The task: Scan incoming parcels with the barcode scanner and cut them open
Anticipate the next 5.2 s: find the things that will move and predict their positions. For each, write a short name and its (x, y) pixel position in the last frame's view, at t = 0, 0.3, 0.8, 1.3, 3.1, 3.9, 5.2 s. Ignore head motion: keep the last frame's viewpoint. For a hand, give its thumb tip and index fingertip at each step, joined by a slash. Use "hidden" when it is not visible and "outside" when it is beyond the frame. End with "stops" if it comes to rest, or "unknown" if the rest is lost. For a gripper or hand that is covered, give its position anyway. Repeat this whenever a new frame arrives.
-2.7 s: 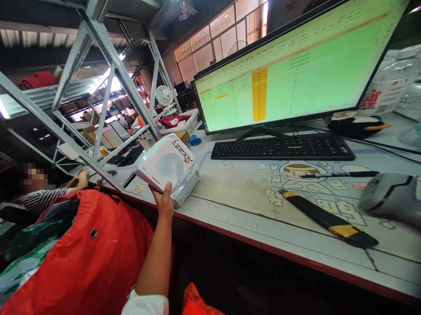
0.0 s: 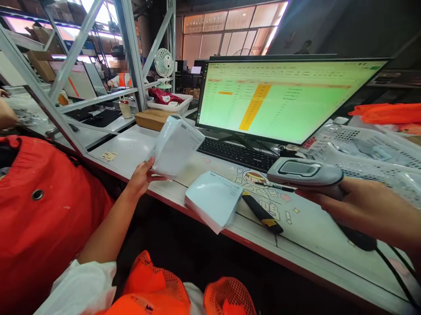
white beauty box: (176, 147) (208, 171) (216, 186) (215, 192) hidden hidden hidden
gray barcode scanner: (316, 178) (350, 184) (340, 172) (297, 206) (300, 220) stops
left hand: (155, 156)/(161, 159) (178, 160)/(185, 170) (186, 168)/(191, 176) (182, 180)/(184, 182) (189, 196)/(189, 189) (181, 186)/(181, 184) (276, 179)/(268, 179)
right hand: (296, 189)/(302, 190) (306, 195)/(306, 189) (294, 185)/(295, 180) (290, 213)/(296, 210) outside (344, 221)/(345, 212) (348, 223)/(351, 215)

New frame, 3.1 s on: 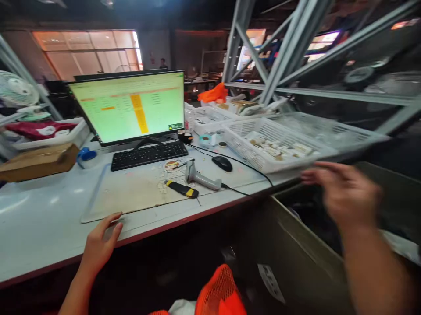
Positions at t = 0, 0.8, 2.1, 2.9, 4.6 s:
left hand: (123, 224)/(122, 215) (113, 218)/(113, 216) (184, 159)/(181, 162) (185, 159)/(180, 163) (122, 165)/(120, 160)
right hand: (283, 165)/(282, 160) (220, 163)/(219, 158) (222, 163)/(221, 158) (220, 164)/(219, 158) (218, 164)/(218, 159)

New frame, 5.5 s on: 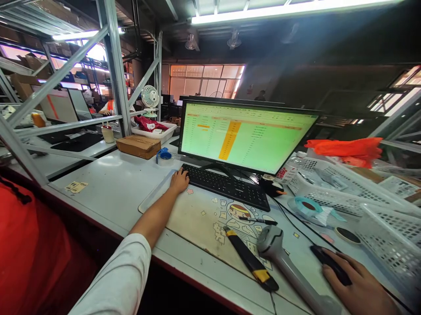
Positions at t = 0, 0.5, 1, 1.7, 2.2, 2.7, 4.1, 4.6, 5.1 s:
left hand: (187, 177)/(188, 172) (187, 177)/(188, 172) (187, 177)/(187, 172) (187, 177)/(187, 172) (186, 177)/(186, 172) (186, 176)/(186, 172) (198, 185)/(195, 175) stops

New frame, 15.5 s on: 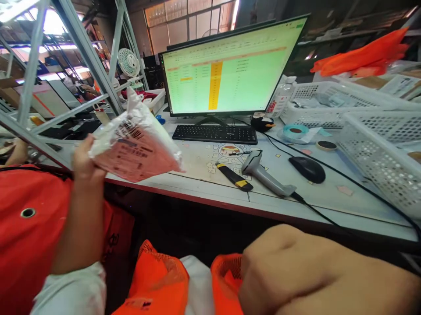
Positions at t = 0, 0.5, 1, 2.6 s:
gray barcode scanner: (264, 175) (257, 170) (235, 185) (262, 158)
white plastic mailer parcel: (135, 144) (179, 160) (180, 159) (173, 157)
left hand: (104, 134)/(115, 130) (164, 145)/(154, 141) (167, 151)/(154, 142) (162, 172)/(153, 159)

